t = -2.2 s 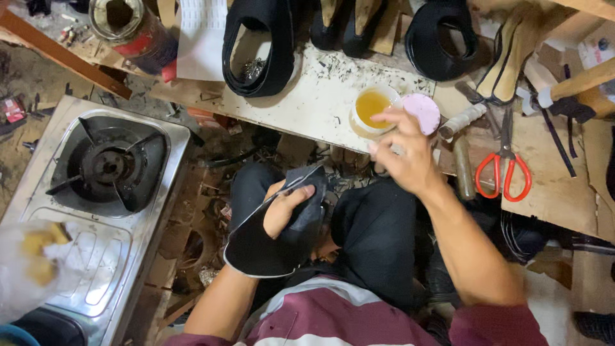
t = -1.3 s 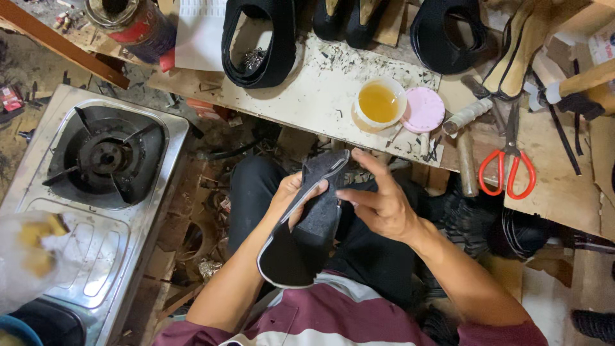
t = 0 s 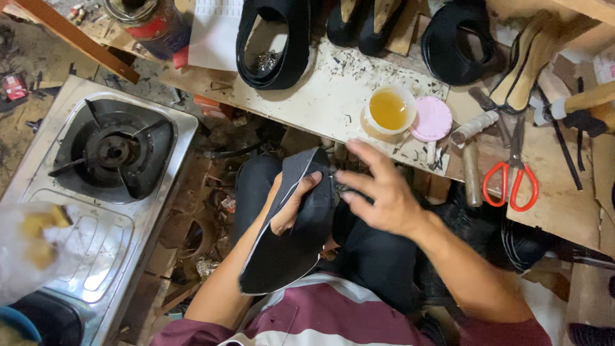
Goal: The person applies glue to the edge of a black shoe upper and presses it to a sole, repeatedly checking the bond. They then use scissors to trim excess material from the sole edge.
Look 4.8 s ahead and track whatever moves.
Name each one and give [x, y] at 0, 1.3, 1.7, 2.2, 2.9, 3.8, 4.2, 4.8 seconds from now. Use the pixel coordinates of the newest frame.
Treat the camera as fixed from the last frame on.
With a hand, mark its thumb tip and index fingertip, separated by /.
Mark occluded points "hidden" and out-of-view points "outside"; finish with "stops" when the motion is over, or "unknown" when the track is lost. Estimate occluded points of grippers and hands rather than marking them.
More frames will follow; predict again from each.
black shoe upper: [291, 226] [286, 209] [296, 208] [305, 211] [301, 192] [306, 200] [302, 203] [286, 198]
left hand: [316, 180]/[322, 177] [291, 141]/[297, 139] [309, 151]/[310, 144] [313, 150]/[317, 142] [311, 155]/[316, 153] [313, 156]/[322, 151] [321, 177]/[311, 193] [309, 182]/[293, 204]
right hand: [352, 195]/[344, 177] [373, 138]/[387, 109] [359, 176]/[358, 155] [360, 185]/[342, 176] [378, 142]/[389, 124] [357, 184]/[341, 174] [347, 185]/[343, 157] [381, 148]/[389, 148]

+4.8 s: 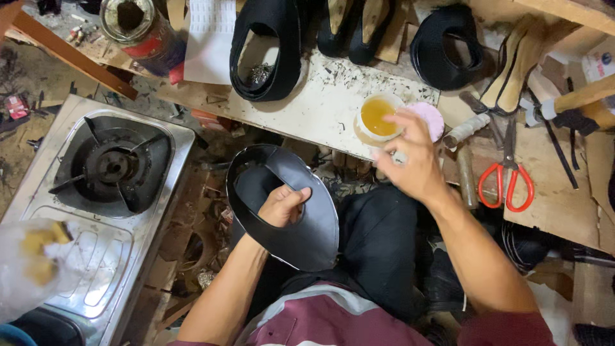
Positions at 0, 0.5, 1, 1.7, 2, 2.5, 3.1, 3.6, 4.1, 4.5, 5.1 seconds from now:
black shoe upper: [284, 208] [287, 209] [284, 201] [281, 198] [277, 195] [268, 226] [264, 217] [260, 218] [280, 238] [288, 226] [291, 224]
left hand: [307, 191]/[292, 212] [317, 192]/[308, 208] [316, 200]/[325, 205] [314, 203]/[324, 206] [310, 196]/[318, 205] [311, 200]/[311, 225] [313, 202]/[319, 220] [310, 196]/[318, 201] [309, 183]/[313, 179] [317, 197]/[328, 215] [313, 198]/[320, 195]
right hand: [376, 154]/[384, 154] [364, 208]/[348, 205] [349, 210]/[344, 184] [349, 214]/[334, 199] [359, 213]/[342, 205] [360, 172]/[356, 150] [353, 204]/[334, 191] [350, 206]/[336, 202] [345, 211]/[346, 190] [340, 208]/[343, 183] [326, 211]/[332, 186]

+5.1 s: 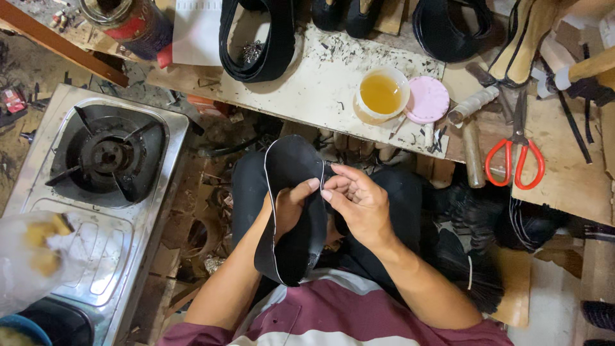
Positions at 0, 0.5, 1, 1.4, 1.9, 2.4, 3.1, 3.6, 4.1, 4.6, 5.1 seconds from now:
black shoe upper: [291, 209] [299, 208] [295, 210] [294, 212] [297, 211] [300, 217] [304, 207] [305, 210] [306, 209] [309, 207] [312, 206]
left hand: [313, 182]/[321, 178] [323, 185]/[325, 176] [322, 184]/[331, 191] [322, 189]/[331, 195] [323, 186]/[334, 196] [326, 197]/[333, 207] [318, 191]/[329, 187] [327, 187]/[331, 177] [320, 185]/[322, 178] [328, 179]/[332, 178] [322, 178]/[332, 175]
right hand: [326, 195]/[332, 169] [335, 191]/[343, 169] [341, 188]/[342, 180] [349, 181]/[354, 177] [343, 191]/[348, 178] [378, 169]/[385, 168] [344, 191]/[350, 167] [335, 185]/[343, 162] [336, 186]/[345, 165] [342, 185]/[344, 168] [348, 182]/[343, 168]

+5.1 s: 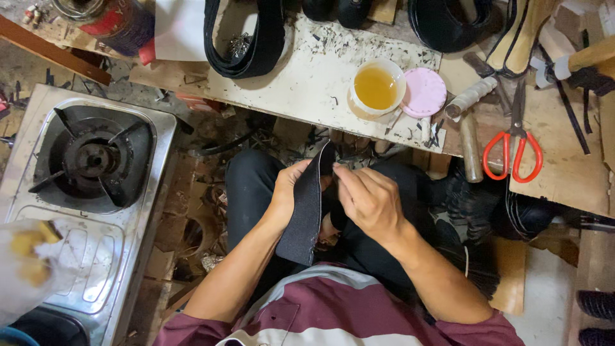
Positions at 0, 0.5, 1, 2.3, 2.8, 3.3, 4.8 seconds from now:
black shoe upper: [307, 204] [308, 203] [307, 200] [264, 202] [267, 203] [301, 203] [298, 201]
left hand: [318, 175]/[327, 171] [327, 181]/[330, 177] [325, 177]/[327, 166] [270, 171]/[277, 173] [276, 171]/[278, 163] [311, 168]/[328, 159] [314, 169]/[322, 152]
right hand: [344, 180]/[338, 165] [351, 173]/[351, 167] [341, 177]/[348, 154] [359, 112]/[374, 81] [394, 114]/[411, 82] [339, 172]/[342, 122] [350, 173]/[332, 163]

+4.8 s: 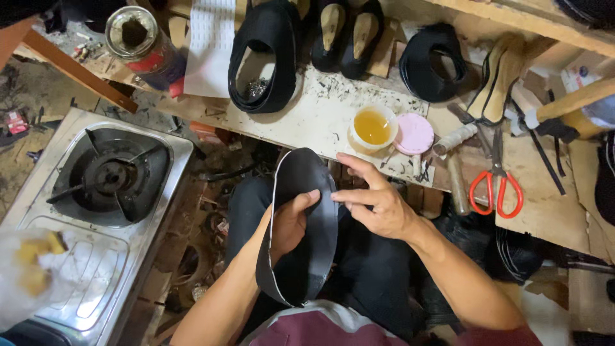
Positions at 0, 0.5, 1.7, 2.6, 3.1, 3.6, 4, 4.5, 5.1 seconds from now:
black shoe upper: [299, 227] [298, 219] [294, 210] [273, 204] [279, 193] [265, 193] [321, 194] [465, 297] outside
left hand: [315, 196]/[323, 182] [306, 184]/[314, 173] [310, 186]/[323, 196] [299, 190]/[285, 202] [313, 189]/[315, 196] [309, 182]/[299, 204] [356, 200]/[361, 196] [365, 225]/[369, 222] [353, 219]/[357, 215]
right hand: [349, 202]/[332, 191] [346, 211]/[331, 203] [350, 208]/[331, 198] [356, 175]/[361, 161] [347, 221]/[325, 206] [352, 239]/[354, 217] [342, 258]/[390, 229] outside outside

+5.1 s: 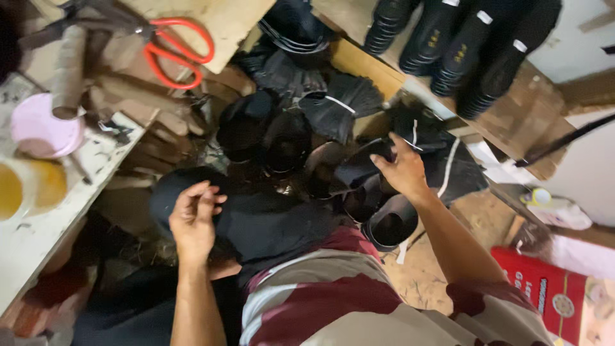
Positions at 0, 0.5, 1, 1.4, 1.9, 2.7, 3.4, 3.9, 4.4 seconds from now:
black shoe upper: [365, 165] [296, 136] [272, 132] hidden hidden hidden hidden hidden hidden
black shoe upper: outside outside outside outside outside outside [186, 298] [180, 293] [168, 270]
left hand: [208, 193]/[207, 184] [214, 200]/[215, 191] [222, 201]/[225, 193] [186, 218]/[184, 207] [45, 306]/outside [25, 340]/[19, 336] [160, 242]/[157, 241] [190, 222]/[191, 249] [191, 248]/[161, 239]
right hand: [371, 157]/[392, 130] [285, 114]/[303, 92] [288, 132]/[301, 109] [297, 179]/[296, 160] [270, 147]/[259, 139] [248, 141]/[230, 130] [180, 216]/[154, 203] [187, 199]/[161, 185] [169, 223]/[149, 209]

